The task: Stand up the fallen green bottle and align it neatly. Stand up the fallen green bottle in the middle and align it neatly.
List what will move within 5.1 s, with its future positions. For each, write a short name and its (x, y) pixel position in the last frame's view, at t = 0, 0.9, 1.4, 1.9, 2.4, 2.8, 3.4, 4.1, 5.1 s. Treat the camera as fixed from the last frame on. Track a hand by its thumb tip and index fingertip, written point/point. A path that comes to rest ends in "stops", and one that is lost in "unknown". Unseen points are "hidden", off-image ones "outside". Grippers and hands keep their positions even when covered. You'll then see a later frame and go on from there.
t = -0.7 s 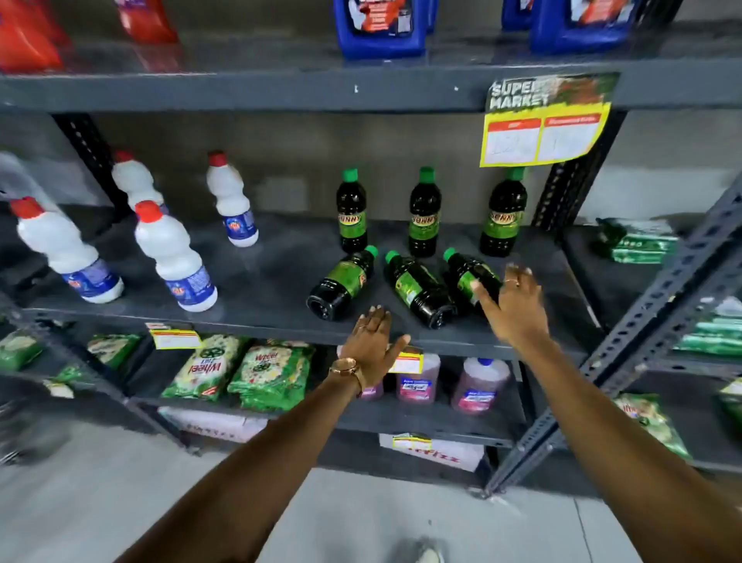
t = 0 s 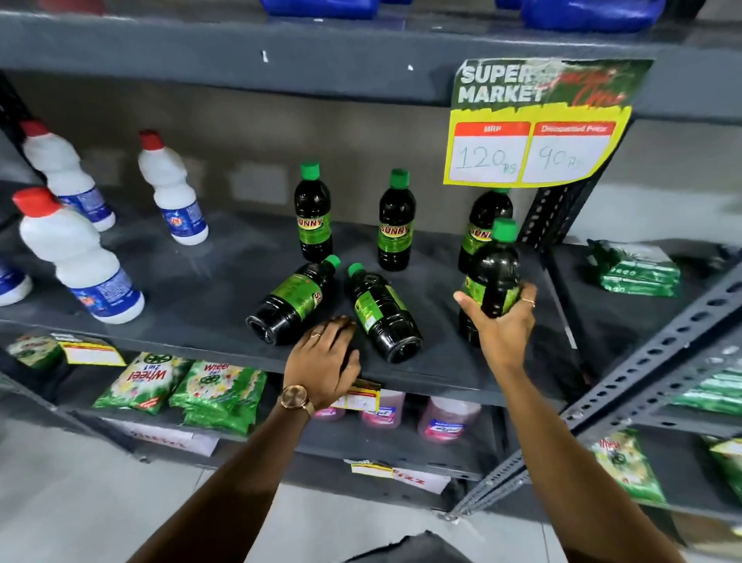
dark bottle with green cap and label: (492, 284) (490, 274) (492, 272) (497, 308) (504, 333) stops
dark bottle with green cap and label: (383, 313) (383, 313) (383, 313) (383, 313) (383, 313) (383, 313) (381, 313) (400, 282) (390, 278)
left hand: (355, 354)/(349, 332) (354, 352)/(348, 330) (354, 352)/(348, 331) (354, 351)/(348, 330) (355, 352)/(348, 332) (360, 355)/(352, 330) (245, 305)/(247, 283) (250, 304)/(243, 273) (250, 304)/(242, 274)
right hand: (457, 296)/(502, 287) (449, 305)/(502, 286) (455, 303)/(493, 291) (459, 346)/(493, 327) (462, 387)/(504, 350) (464, 389)/(524, 345) (350, 313)/(389, 310) (368, 312)/(407, 283) (357, 323)/(388, 294)

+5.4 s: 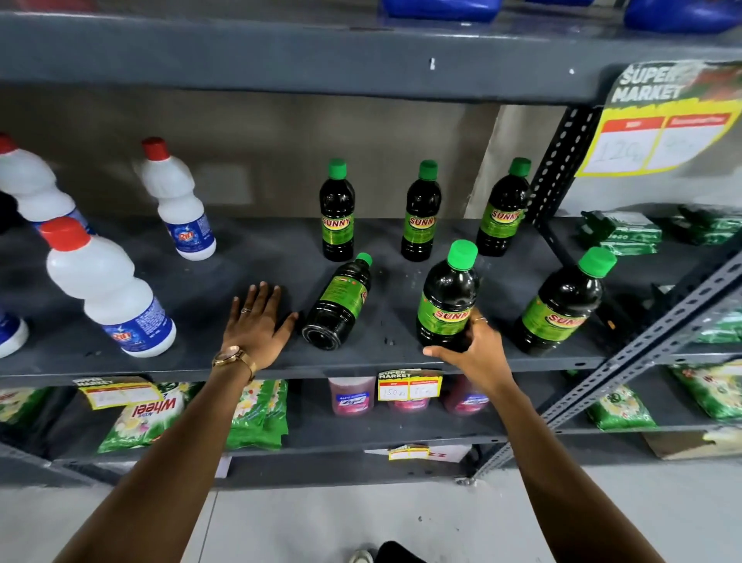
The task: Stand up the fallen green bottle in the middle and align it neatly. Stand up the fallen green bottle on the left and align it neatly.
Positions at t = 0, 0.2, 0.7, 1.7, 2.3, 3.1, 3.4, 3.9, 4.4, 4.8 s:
dark bottle with green cap and label: (339, 303) (339, 303) (339, 303) (354, 275) (342, 255) (344, 281) (345, 305) (336, 305) (334, 305) (329, 307)
left hand: (291, 313)/(273, 285) (291, 313)/(273, 284) (291, 313)/(274, 284) (286, 310)/(253, 281) (287, 310)/(253, 281) (288, 310)/(254, 283) (287, 310)/(255, 283) (288, 310)/(256, 284) (277, 326)/(252, 302) (451, 385)/(408, 335)
right hand: (423, 353)/(445, 316) (427, 360)/(449, 321) (434, 359)/(470, 314) (333, 278)/(354, 279) (311, 292)/(352, 264) (330, 332)/(345, 297) (336, 366)/(348, 322) (327, 370)/(342, 320) (334, 374)/(357, 314) (517, 359)/(569, 339)

